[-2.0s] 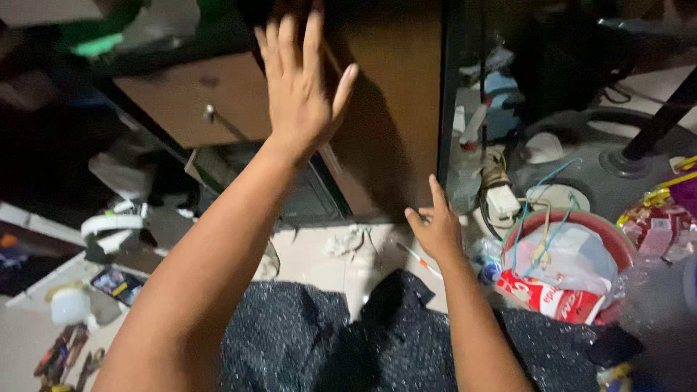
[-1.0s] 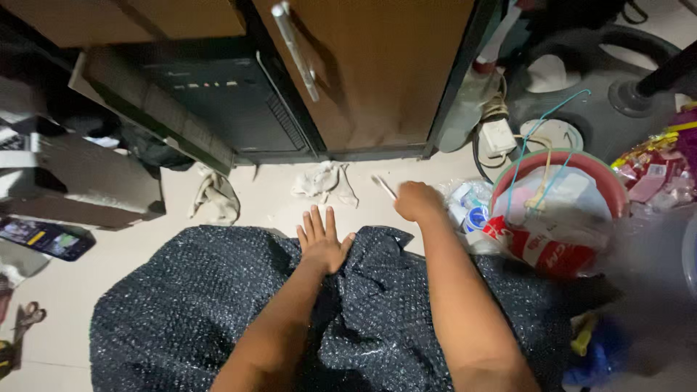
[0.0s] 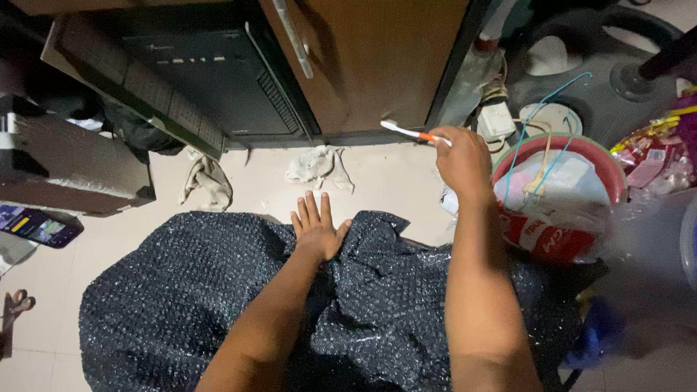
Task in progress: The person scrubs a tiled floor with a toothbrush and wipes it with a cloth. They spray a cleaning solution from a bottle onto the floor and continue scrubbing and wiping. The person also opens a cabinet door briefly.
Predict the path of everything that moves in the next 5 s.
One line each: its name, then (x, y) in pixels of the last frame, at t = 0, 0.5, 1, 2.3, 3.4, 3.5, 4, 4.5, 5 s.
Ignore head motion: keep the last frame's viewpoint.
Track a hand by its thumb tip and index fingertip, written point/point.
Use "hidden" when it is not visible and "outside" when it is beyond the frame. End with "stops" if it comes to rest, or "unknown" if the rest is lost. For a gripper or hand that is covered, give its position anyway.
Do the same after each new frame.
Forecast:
white and orange toothbrush: (423, 135) (398, 148) (403, 144) (450, 144) (440, 153) (432, 155) (408, 161) (413, 183) (423, 172)
white rag: (317, 167) (317, 167) (317, 167) (317, 167) (317, 167) (317, 167) (317, 167) (303, 171) (329, 174)
left hand: (350, 221)/(324, 194) (350, 222)/(322, 195) (397, 238)/(378, 195) (400, 242)/(378, 195) (401, 241)/(378, 194) (401, 242)/(378, 194) (355, 205)/(352, 184) (312, 202)/(312, 162) (325, 183)/(326, 172)
right hand: (436, 144)/(432, 136) (411, 148)/(411, 143) (418, 149)/(419, 146) (467, 149)/(466, 145) (456, 156)/(454, 154) (450, 159)/(450, 156) (412, 177)/(410, 169) (404, 219)/(402, 205) (412, 197)/(411, 185)

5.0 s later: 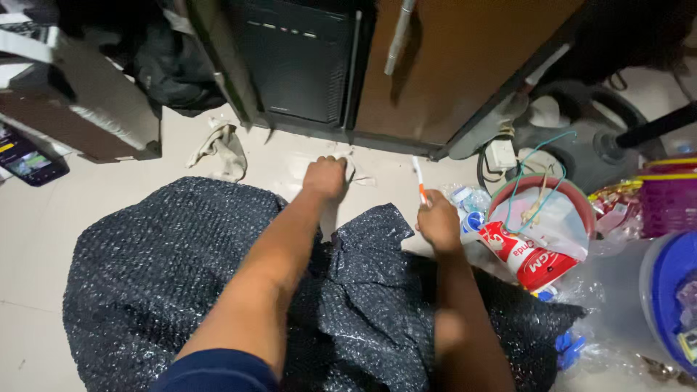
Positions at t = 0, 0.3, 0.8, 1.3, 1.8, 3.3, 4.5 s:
white rag: (344, 170) (329, 166) (396, 191) (376, 198) (382, 177) (262, 179) (211, 168)
spray bottle with red and white nozzle: (487, 122) (487, 122) (487, 122) (487, 122) (497, 126) (427, 223) (415, 221)
left hand: (338, 179)/(339, 168) (316, 147)/(320, 153) (392, 199)/(393, 201) (373, 216)/(368, 196) (403, 194)/(413, 172) (246, 184)/(243, 175) (205, 179)/(200, 167)
right hand: (423, 206)/(423, 195) (430, 210)/(431, 197) (390, 218)/(400, 188) (398, 208)/(394, 208) (518, 113)/(556, 91) (399, 195)/(392, 177) (383, 188)/(381, 176)

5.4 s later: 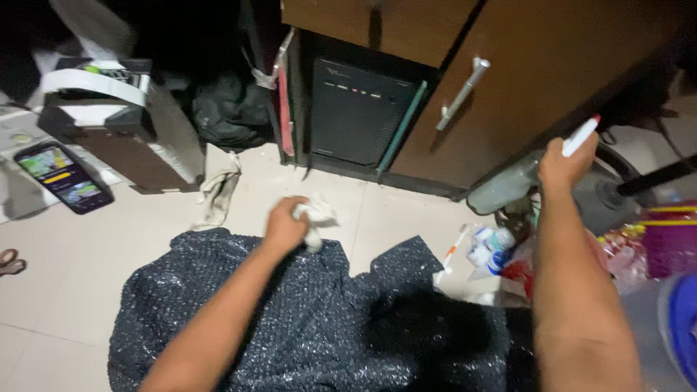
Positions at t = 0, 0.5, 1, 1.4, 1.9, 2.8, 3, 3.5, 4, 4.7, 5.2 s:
white rag: (314, 218) (366, 224) (286, 184) (235, 160) (248, 174) (271, 181) (268, 179) (273, 180) (280, 181) (288, 182) (293, 181)
dirty beige rag: (219, 189) (219, 189) (219, 189) (219, 189) (295, 185) (347, 190) (400, 197) (357, 187) (361, 192) (365, 191) (369, 196)
spray bottle with red and white nozzle: (517, 181) (499, 179) stops
left hand: (303, 214)/(304, 200) (362, 215)/(364, 206) (271, 181)/(272, 172) (225, 164)/(225, 156) (236, 172)/(236, 165) (258, 176)/(259, 169) (257, 176)/(258, 170) (262, 176)/(262, 170) (269, 178)/(270, 172) (277, 181)/(277, 174) (280, 180)/(282, 174)
right hand: (559, 144)/(580, 130) (542, 169)/(588, 154) (306, 207)/(298, 191) (243, 192)/(238, 183) (312, 199)/(319, 175) (353, 210)/(357, 200) (401, 209)/(413, 203) (358, 203)/(362, 184) (370, 206)/(372, 188) (367, 194)/(376, 190) (377, 195)/(381, 195)

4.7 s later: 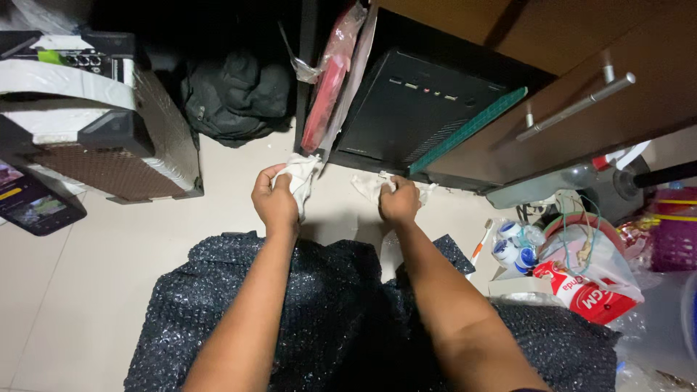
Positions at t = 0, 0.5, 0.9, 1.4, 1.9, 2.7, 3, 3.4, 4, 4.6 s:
white rag: (300, 177) (305, 176) (305, 179) (310, 184) (308, 181) (303, 183) (301, 183) (298, 184) (296, 183) (311, 187)
dirty beige rag: (389, 188) (389, 191) (399, 201) (411, 201) (409, 202) (403, 203) (399, 209) (403, 206) (405, 209) (424, 211)
right hand: (384, 186)/(392, 180) (391, 185)/(395, 185) (396, 199)/(397, 196) (397, 206)/(402, 193) (399, 186)/(401, 183) (399, 181)/(402, 184) (396, 198)/(396, 189) (393, 207)/(394, 181) (401, 214)/(406, 187) (409, 201)/(417, 183)

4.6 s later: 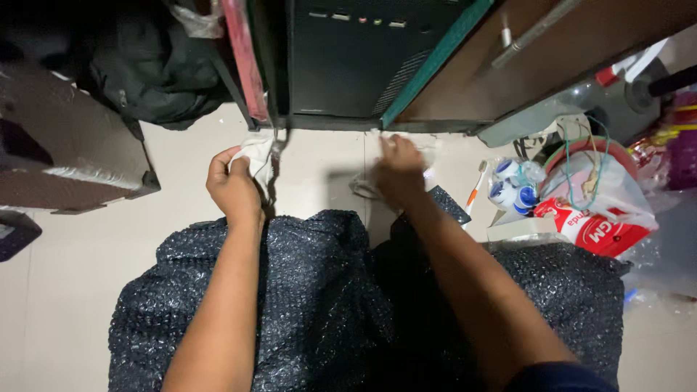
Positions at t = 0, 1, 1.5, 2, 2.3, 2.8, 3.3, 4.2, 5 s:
white rag: (258, 160) (257, 158) (262, 159) (278, 168) (297, 158) stops
dirty beige rag: (396, 161) (398, 153) (400, 153) (398, 145) (458, 152) (450, 138) (460, 148) (428, 173) (447, 149)
black sparkly sheet: (354, 305) (354, 305) (354, 305) (354, 305) (354, 305) (354, 305) (372, 287) (373, 306) (377, 303)
left hand: (245, 159)/(243, 150) (243, 157)/(242, 149) (245, 160)/(242, 151) (290, 179)/(284, 162) (313, 174)/(304, 147) (410, 240)/(410, 214) (405, 252)/(406, 247) (335, 293)/(321, 284) (415, 264)/(409, 240)
right hand: (382, 152)/(388, 131) (374, 153)/(377, 133) (382, 150)/(383, 144) (368, 175)/(377, 140) (425, 161)/(450, 136) (409, 169)/(420, 136) (432, 158)/(451, 135) (413, 197)/(417, 170) (447, 165)/(446, 158)

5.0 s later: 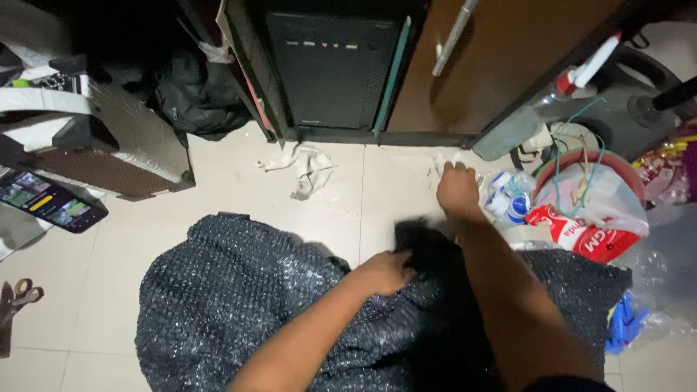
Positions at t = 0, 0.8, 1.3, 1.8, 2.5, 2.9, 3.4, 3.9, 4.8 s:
white rag: (305, 168) (305, 168) (276, 175) (223, 180) (231, 188) (228, 181) (295, 176) (335, 188) (335, 188)
dirty beige rag: (449, 166) (412, 181) (332, 195) (324, 197) (367, 165) (320, 172) (372, 174) (378, 185) (378, 185)
left hand: (409, 273)/(407, 251) (397, 252)/(392, 245) (287, 190)/(290, 186) (242, 202)/(236, 189) (248, 185)/(239, 177) (245, 193)/(239, 180) (307, 200)/(304, 174) (343, 219)/(338, 182) (454, 102)/(433, 40)
right hand: (449, 181)/(449, 174) (414, 191)/(413, 176) (339, 206)/(338, 191) (325, 221)/(328, 205) (369, 180)/(369, 165) (332, 185)/(322, 166) (378, 184)/(381, 158) (507, 178)/(520, 152) (565, 192)/(591, 166)

